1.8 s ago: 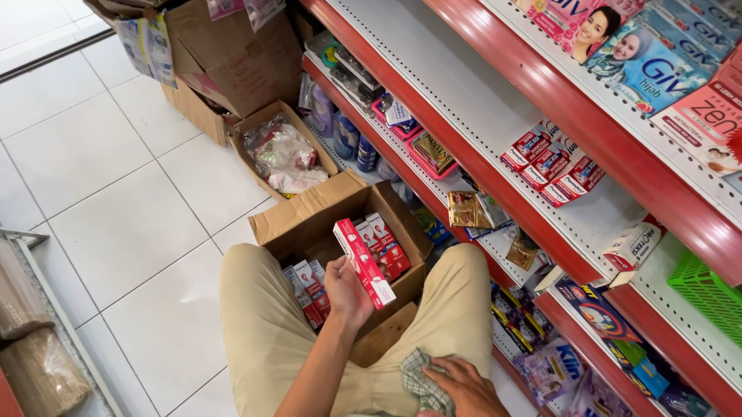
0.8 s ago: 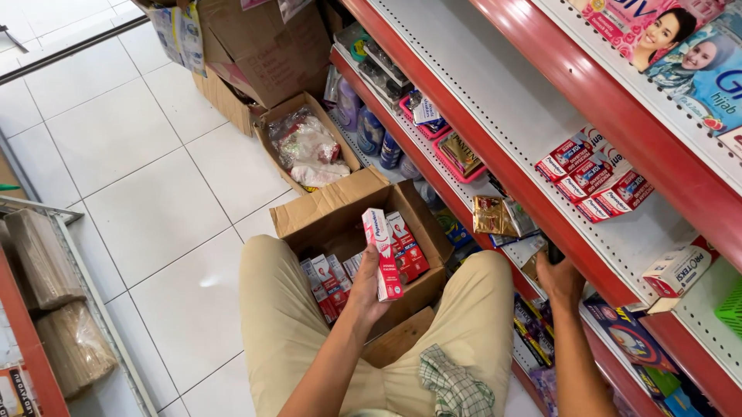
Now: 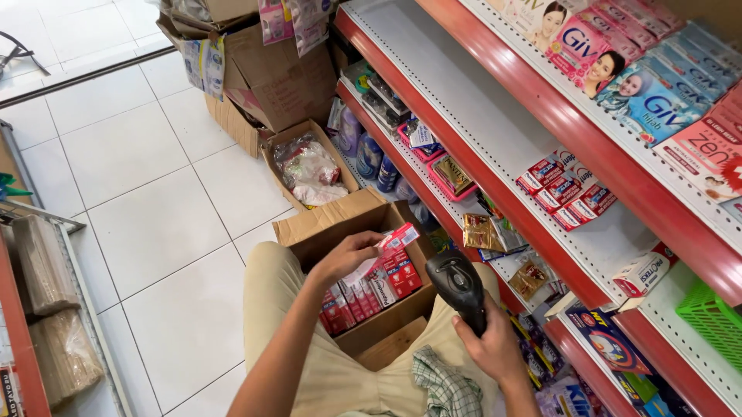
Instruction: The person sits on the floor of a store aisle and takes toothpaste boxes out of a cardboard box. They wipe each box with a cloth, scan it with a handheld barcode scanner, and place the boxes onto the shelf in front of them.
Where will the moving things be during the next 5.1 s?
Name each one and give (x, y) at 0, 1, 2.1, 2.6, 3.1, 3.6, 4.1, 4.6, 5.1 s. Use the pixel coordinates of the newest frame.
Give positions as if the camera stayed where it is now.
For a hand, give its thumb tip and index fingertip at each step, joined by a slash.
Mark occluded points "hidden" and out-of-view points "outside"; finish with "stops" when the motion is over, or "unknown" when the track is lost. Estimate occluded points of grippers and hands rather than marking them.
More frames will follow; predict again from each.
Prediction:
black handheld barcode scanner: (459, 290) (435, 274) hidden hidden hidden hidden hidden hidden hidden
pink and white Pepsodent toothpaste box: (383, 251) (351, 236) (427, 273) (435, 278) (425, 273) (413, 262) (490, 240) (526, 256) (593, 229)
stack of red toothpaste boxes: (566, 189) (566, 189) (566, 189) (566, 189) (562, 170) (499, 107) stops
left hand: (379, 252)/(387, 242) (349, 237)/(354, 226) (418, 303)/(421, 264) (425, 308)/(432, 266) (418, 302)/(422, 262) (409, 289)/(410, 252) (482, 265)/(482, 231) (501, 244)/(482, 214) (568, 249)/(549, 231)
right hand: (455, 318)/(461, 296) (428, 303)/(433, 284) (524, 233)/(537, 227) (503, 272)/(509, 268) (549, 206)/(610, 166) (492, 140)/(539, 95) (467, 294)/(500, 253) (542, 303)/(559, 278) (563, 257)/(586, 234)

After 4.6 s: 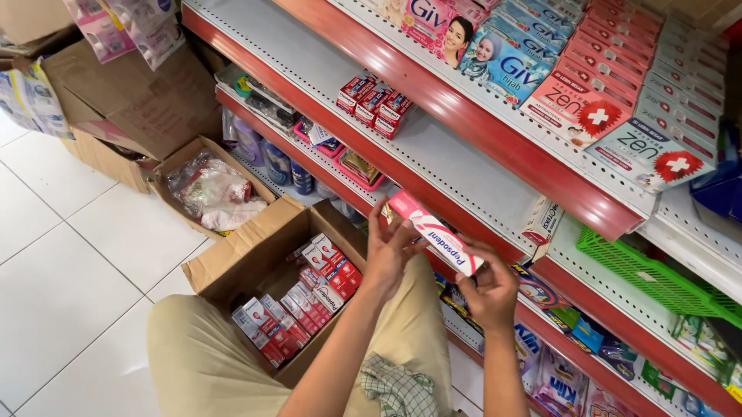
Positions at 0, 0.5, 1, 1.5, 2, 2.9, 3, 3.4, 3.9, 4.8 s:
green checked cloth: (398, 387) (398, 387) (398, 387) (398, 387) (398, 387) (398, 387) (398, 387) hidden hidden (381, 388)
pink and white Pepsodent toothpaste box: (436, 233) (487, 191) (491, 177) (493, 174) (496, 174) (481, 183) stops
left hand: (413, 227)/(391, 201) (472, 214)/(455, 201) (449, 244)/(455, 189) (452, 247)/(458, 189) (448, 247)/(457, 188) (241, 236)/(235, 234) (246, 233)/(239, 232) (242, 231)/(236, 233) (250, 237)/(243, 237) (322, 279)/(347, 287)
right hand: (459, 271)/(468, 245) (471, 222)/(483, 197) (478, 202)/(493, 180) (483, 196)/(495, 183) (486, 195)/(495, 188) (316, 269)/(315, 260) (307, 288)/(304, 278) (296, 293)/(293, 283) (315, 288)/(312, 286) (389, 394)/(382, 379)

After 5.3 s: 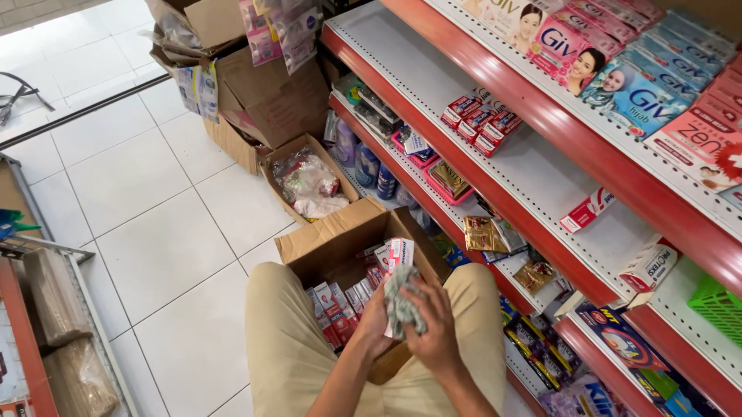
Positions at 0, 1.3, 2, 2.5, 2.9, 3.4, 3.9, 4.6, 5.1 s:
green checked cloth: (402, 299) (431, 316) (450, 327) (467, 399) stops
black handheld barcode scanner: hidden hidden hidden hidden hidden (517, 255) (445, 317) (434, 317) (494, 238)
pink and white Pepsodent toothpaste box: (399, 272) (407, 320) (387, 282) (410, 289) (399, 292) (394, 283) (389, 273) (389, 276) (391, 293)
left hand: (384, 277)/(410, 277) (398, 311)/(400, 318) (377, 269)/(389, 270) (398, 275)/(403, 268) (403, 276)/(404, 273) (399, 272)/(400, 264) (391, 287)/(388, 260) (386, 293)/(388, 262) (386, 282)/(397, 277)
right hand: (407, 318)/(403, 290) (432, 303)/(429, 281) (451, 336)/(451, 302) (474, 307)/(480, 298) (510, 232)/(518, 229) (509, 272)/(524, 263) (450, 356)/(454, 329) (437, 354)/(442, 326) (496, 266)/(503, 245)

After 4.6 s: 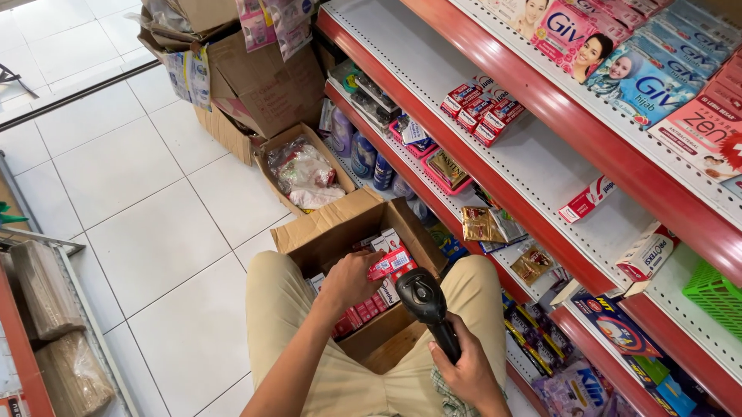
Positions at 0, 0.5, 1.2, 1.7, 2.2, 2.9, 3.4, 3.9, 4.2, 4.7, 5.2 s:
black handheld barcode scanner: (428, 308) (490, 233) (471, 202) stops
pink and white Pepsodent toothpaste box: (587, 199) (587, 199) (587, 199) (587, 199) (587, 199) (587, 199) (587, 199) (573, 192) (578, 194) (584, 195) (588, 204)
pink and white Pepsodent toothpaste box: (384, 266) (385, 281) (403, 269) (445, 267) (496, 253) (527, 206) (544, 157) (551, 181) (551, 166) (565, 185) (569, 194)
left hand: (380, 283)/(384, 252) (381, 273)/(391, 268) (397, 262)/(408, 256) (436, 265)/(449, 255) (498, 289)/(486, 244) (505, 242)/(511, 215) (534, 134)/(506, 133) (565, 150)/(548, 126) (557, 201)/(550, 167) (555, 214)/(567, 182) (558, 211)/(560, 182)
right hand: (429, 344)/(434, 317) (490, 260)/(498, 239) (470, 227)/(492, 196) (441, 321)/(458, 288) (490, 309)/(510, 300) (507, 264)/(512, 253) (558, 216)/(575, 192) (546, 214)/(570, 199) (554, 217)/(577, 205) (561, 218)/(580, 212) (565, 220)/(588, 203)

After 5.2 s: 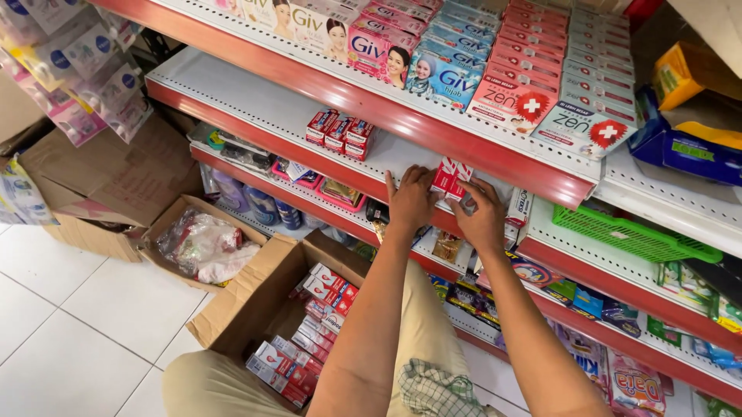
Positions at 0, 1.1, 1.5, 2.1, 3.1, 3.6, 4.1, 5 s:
green checked cloth: (438, 389) (438, 389) (438, 389) (438, 389) (438, 389) (438, 389) (414, 377) (354, 343)
pink and white Pepsodent toothpaste box: hidden hidden hidden hidden hidden (302, 312) (332, 306) (349, 309)
left hand: (442, 194)/(434, 170) (447, 204)/(434, 182) (437, 217)/(425, 187) (210, 326)/(200, 324) (199, 323)/(195, 320) (239, 301)/(224, 290) (310, 291)/(336, 289) (333, 298)/(359, 287)
right hand: (449, 201)/(459, 181) (454, 212)/(466, 188) (453, 211)/(471, 187) (325, 304)/(324, 295) (308, 318)/(306, 316) (308, 298)/(301, 286) (419, 382)/(410, 374) (360, 347)/(344, 326)

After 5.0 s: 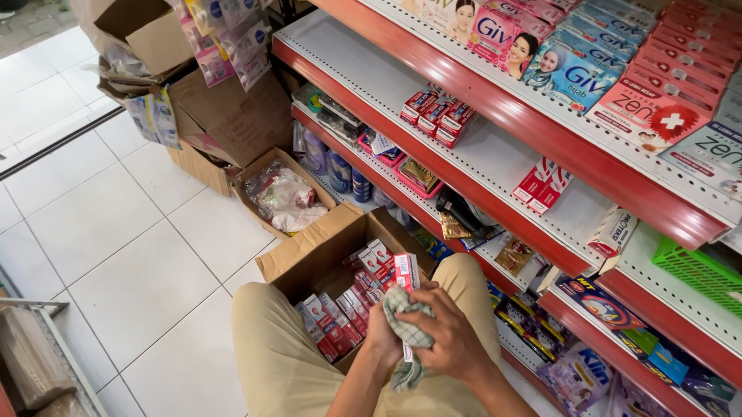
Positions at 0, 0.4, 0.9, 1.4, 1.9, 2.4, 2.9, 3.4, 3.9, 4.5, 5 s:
green checked cloth: (407, 329) (425, 320) (409, 339) (464, 264) (448, 350) (468, 385) stops
black handheld barcode scanner: (460, 211) (460, 211) (460, 211) (460, 211) (460, 211) (460, 211) (452, 205) (439, 268) (413, 300) (430, 283) (454, 207)
pink and white Pepsodent toothpaste box: (407, 295) (423, 305) (407, 277) (406, 296) (389, 275) (395, 268) (385, 267) (377, 273) (367, 268) (360, 280) (384, 294)
left hand: (394, 281)/(421, 277) (391, 280)/(425, 280) (374, 271)/(401, 254) (412, 296)/(409, 274) (374, 260)/(390, 264) (383, 259)/(398, 252) (379, 252)/(390, 255) (376, 262)/(378, 263) (358, 272)/(359, 261) (356, 279)/(358, 274) (383, 294)/(391, 285)
right hand: (412, 335)/(403, 309) (426, 320)/(417, 300) (415, 344)/(403, 318) (459, 270)/(459, 241) (446, 343)/(432, 310) (454, 276)/(462, 256) (447, 224)/(468, 188) (453, 294)/(452, 280) (431, 333)/(427, 309) (442, 309)/(444, 279) (457, 225)/(464, 209)

